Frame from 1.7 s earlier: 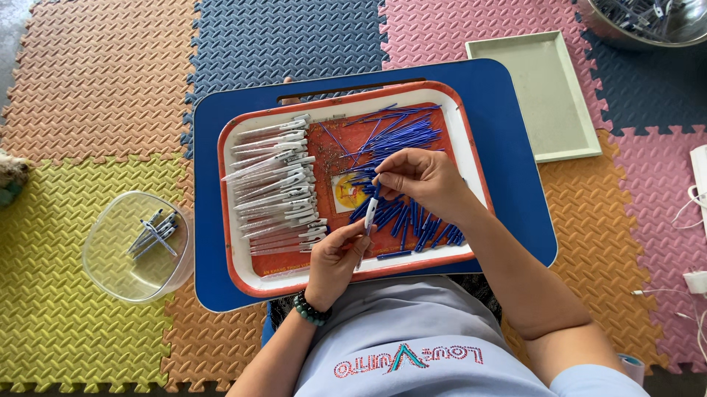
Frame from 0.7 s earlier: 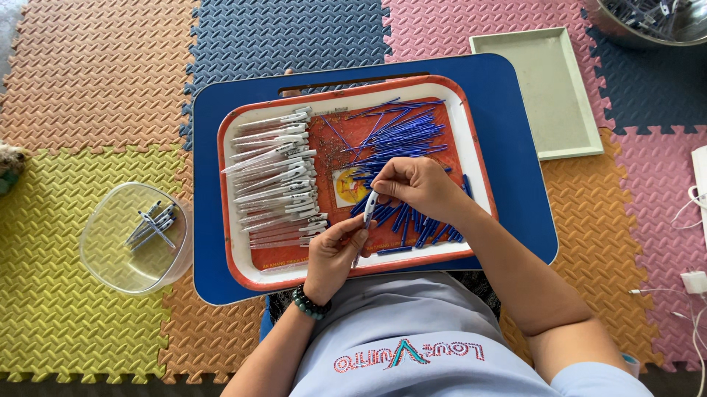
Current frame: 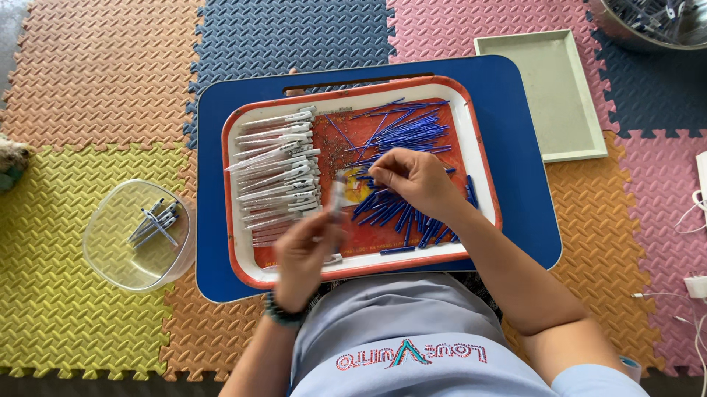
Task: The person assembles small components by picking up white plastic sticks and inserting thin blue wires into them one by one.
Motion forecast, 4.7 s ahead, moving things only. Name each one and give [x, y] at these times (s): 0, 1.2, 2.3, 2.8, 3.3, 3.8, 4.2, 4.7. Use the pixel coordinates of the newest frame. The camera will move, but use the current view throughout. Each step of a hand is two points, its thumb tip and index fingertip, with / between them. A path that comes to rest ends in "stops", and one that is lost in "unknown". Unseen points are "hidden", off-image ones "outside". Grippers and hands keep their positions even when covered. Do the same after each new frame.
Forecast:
white and clear pen barrel: [318, 261] [345, 226] [351, 228] [348, 225] [354, 227] [349, 232] [322, 229] [345, 226]
thin blue ink refill: hidden hidden [350, 150] [361, 191] [358, 219] [350, 232] [325, 234] [345, 229]
left hand: [338, 229]/[338, 213] [341, 235]/[348, 226] [350, 235]/[355, 227] [346, 230]/[353, 223] [351, 234]/[356, 227] [346, 238]/[352, 228] [319, 232]/[328, 222] [343, 232]/[349, 223]
right hand: [373, 171]/[373, 174] [370, 185]/[371, 173] [364, 150]/[367, 142] [368, 181]/[368, 181] [375, 175]/[365, 179] [377, 185]/[367, 169] [342, 232]/[342, 239] [368, 196]/[365, 186]

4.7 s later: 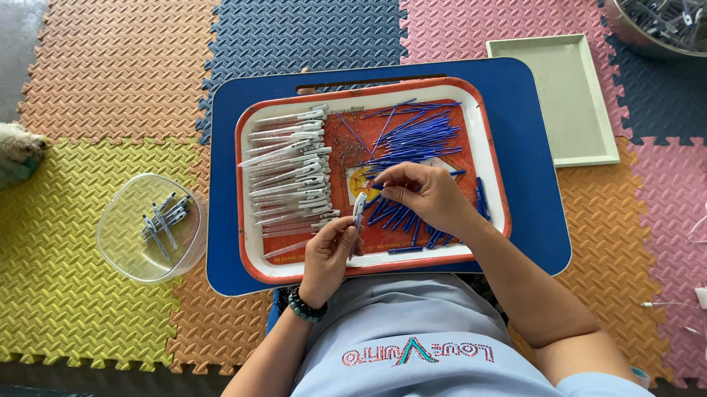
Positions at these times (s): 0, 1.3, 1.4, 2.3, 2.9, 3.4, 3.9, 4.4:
white and clear pen barrel: [356, 223] [366, 226] [366, 225] [367, 223] [364, 225] [138, 208] hidden hidden
white and clear pen barrel: [296, 246] [296, 246] [296, 246] [296, 246] [296, 246] [296, 246] [310, 239] [370, 227]
short blue pen plunger: [380, 186] [386, 185] [387, 182] [381, 195] [379, 196] [137, 176] hidden hidden
left hand: [353, 229]/[359, 220] [360, 232]/[365, 224] [361, 232]/[365, 224] [361, 233]/[365, 225] [359, 234]/[363, 226] [140, 222]/[132, 213] [303, 255]/[306, 238] [366, 237]/[368, 222]
right hand: [380, 193]/[376, 183] [387, 184]/[387, 162] [389, 182]/[388, 163] [382, 190]/[378, 194] [383, 192]/[378, 197] [368, 182]/[366, 174] [371, 179]/[375, 173] [381, 196]/[380, 180]

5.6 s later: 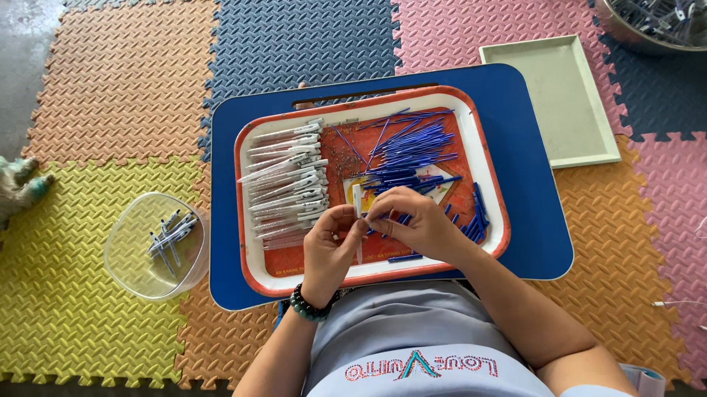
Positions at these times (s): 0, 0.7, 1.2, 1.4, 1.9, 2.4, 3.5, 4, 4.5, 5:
white and clear pen barrel: [358, 221] [354, 217] [375, 225] [375, 229] [364, 233] [360, 232] [356, 234] [360, 233] [366, 235] [369, 237]
left hand: [363, 222]/[355, 210] [358, 218]/[352, 205] [373, 235]/[374, 220] [373, 237]/[375, 223] [365, 240]/[369, 225] [363, 239]/[367, 227] [358, 237]/[362, 225] [362, 239]/[364, 227] [364, 241]/[366, 226] [366, 243]/[369, 228]
right hand: [370, 225]/[366, 217] [370, 244]/[367, 237] [390, 197]/[391, 184] [389, 200]/[390, 189] [372, 156]/[371, 149] [360, 145]/[353, 130] [398, 184]/[393, 175] [405, 191]/[406, 187] [397, 200]/[395, 198] [394, 197]/[394, 189]

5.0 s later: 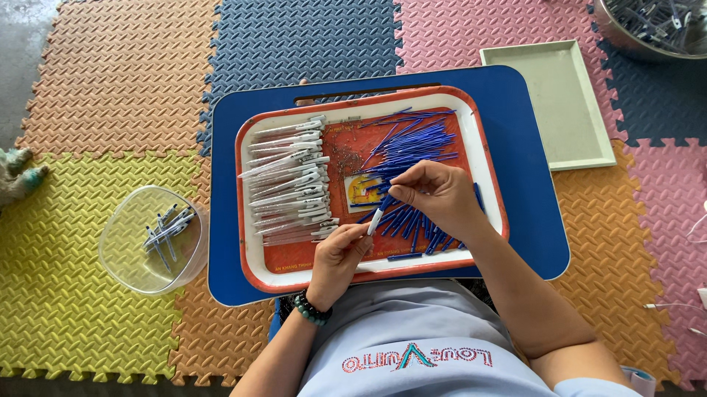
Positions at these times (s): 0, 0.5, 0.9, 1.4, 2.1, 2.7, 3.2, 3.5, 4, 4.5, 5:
white and clear pen barrel: [370, 232] [370, 228] [367, 236] [352, 226] hidden hidden hidden hidden hidden hidden hidden
white and clear pen barrel: hidden hidden hidden hidden [302, 238] [358, 233] [365, 234] [365, 231] stops
short blue pen plunger: [387, 200] [386, 199] [386, 200] [371, 197] hidden hidden hidden hidden hidden hidden hidden
thin blue ink refill: hidden hidden hidden hidden hidden hidden hidden hidden [413, 152] [393, 185] [384, 193]
left hand: [366, 238]/[370, 223] [366, 236]/[370, 225] [368, 240]/[372, 230] [350, 236]/[354, 224] [300, 241]/[301, 237] [354, 243]/[357, 233] [361, 244]/[365, 234] stops
right hand: [396, 192]/[396, 184] [387, 193]/[386, 189] [385, 199]/[383, 196] [377, 198]/[370, 190] [356, 194]/[361, 195] [378, 196]/[381, 187] [380, 207]/[381, 201] [412, 162]/[411, 161] [430, 148]/[430, 147] [421, 173]/[417, 173] [398, 178]/[382, 178]

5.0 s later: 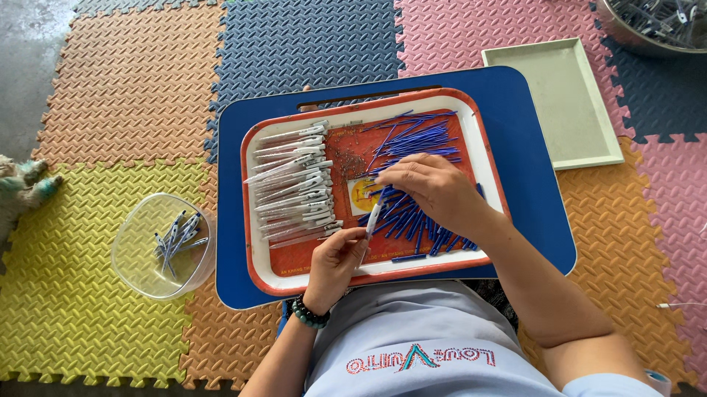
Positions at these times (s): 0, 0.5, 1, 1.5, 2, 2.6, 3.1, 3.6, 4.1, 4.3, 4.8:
white and clear pen barrel: [368, 230] [362, 231] [366, 232] [370, 234] [371, 233] [368, 235] [368, 238] [366, 238] [143, 216] hidden hidden
short blue pen plunger: hidden hidden [398, 201] [393, 196] [391, 197] [385, 205] [385, 207] [384, 207] [139, 185] hidden hidden
left hand: [364, 242]/[367, 232] [360, 241]/[361, 229] [365, 242]/[368, 231] [366, 244]/[369, 234] [365, 245]/[369, 236] [363, 243]/[368, 233] [362, 244]/[366, 236] [361, 243]/[366, 236] [145, 228]/[128, 223] [219, 227]/[216, 220] [303, 246]/[305, 242]
right hand: [395, 180]/[379, 181] [448, 178]/[451, 177] [410, 193]/[406, 192] [401, 192]/[399, 182] [398, 185]/[394, 185] [385, 200]/[382, 205] [388, 204]/[383, 206] [387, 204]/[380, 202] [367, 189]/[368, 182] stops

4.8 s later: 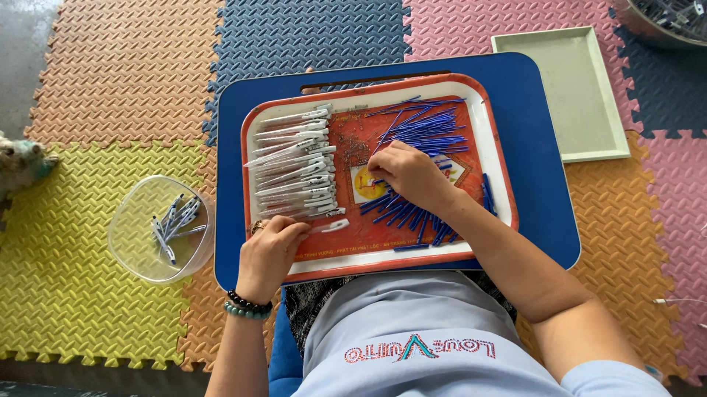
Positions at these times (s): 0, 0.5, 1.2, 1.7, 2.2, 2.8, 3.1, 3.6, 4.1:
white and clear pen barrel: [314, 230] [361, 211] [364, 216] [361, 216] [364, 217] [370, 219] [365, 219] [361, 216] [338, 208]
thin blue ink refill: hidden hidden hidden [408, 187] [410, 182] [407, 176] [395, 174] [366, 205] [339, 212]
left hand: [305, 233]/[308, 229] [356, 227]/[359, 218] [360, 229]/[363, 221] [354, 228]/[358, 219] [358, 229]/[363, 220] [361, 231]/[366, 224] [357, 231]/[361, 223] [353, 230]/[357, 220] [337, 221]/[340, 211]
right hand: [371, 171]/[371, 170] [386, 176]/[385, 173] [394, 179]/[385, 172] [433, 170]/[430, 168] [437, 169]/[433, 168] [431, 150]/[429, 151] [417, 146]/[413, 147] [385, 175]/[376, 177] [373, 160]/[378, 156]

